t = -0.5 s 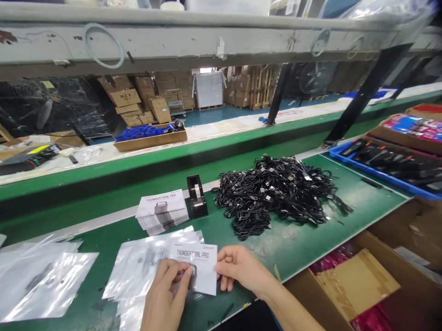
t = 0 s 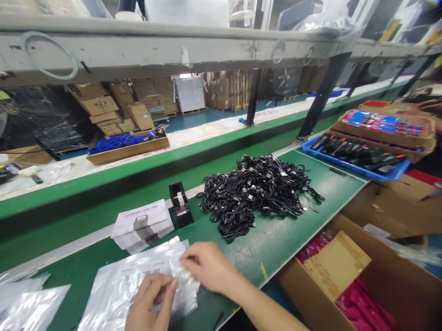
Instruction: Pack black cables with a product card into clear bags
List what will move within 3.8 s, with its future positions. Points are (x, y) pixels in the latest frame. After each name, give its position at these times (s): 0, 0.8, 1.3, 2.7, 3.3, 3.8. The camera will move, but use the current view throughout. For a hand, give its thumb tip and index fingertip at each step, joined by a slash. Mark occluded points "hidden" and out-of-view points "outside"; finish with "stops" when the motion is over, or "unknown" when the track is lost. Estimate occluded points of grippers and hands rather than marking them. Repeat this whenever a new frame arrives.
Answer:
coiled black USB cable: hidden (207, 230) (199, 264) (209, 254) (208, 261) (183, 279)
left hand: (176, 284)/(176, 283) (180, 283)/(180, 287) (179, 286)/(167, 263) (180, 280)/(177, 281) (176, 284)/(179, 289) (173, 289)/(173, 292)
right hand: (184, 261)/(180, 265) (208, 232)/(204, 227) (204, 276)/(194, 264) (211, 279)/(203, 265) (214, 267)/(207, 259) (197, 277)/(186, 276)

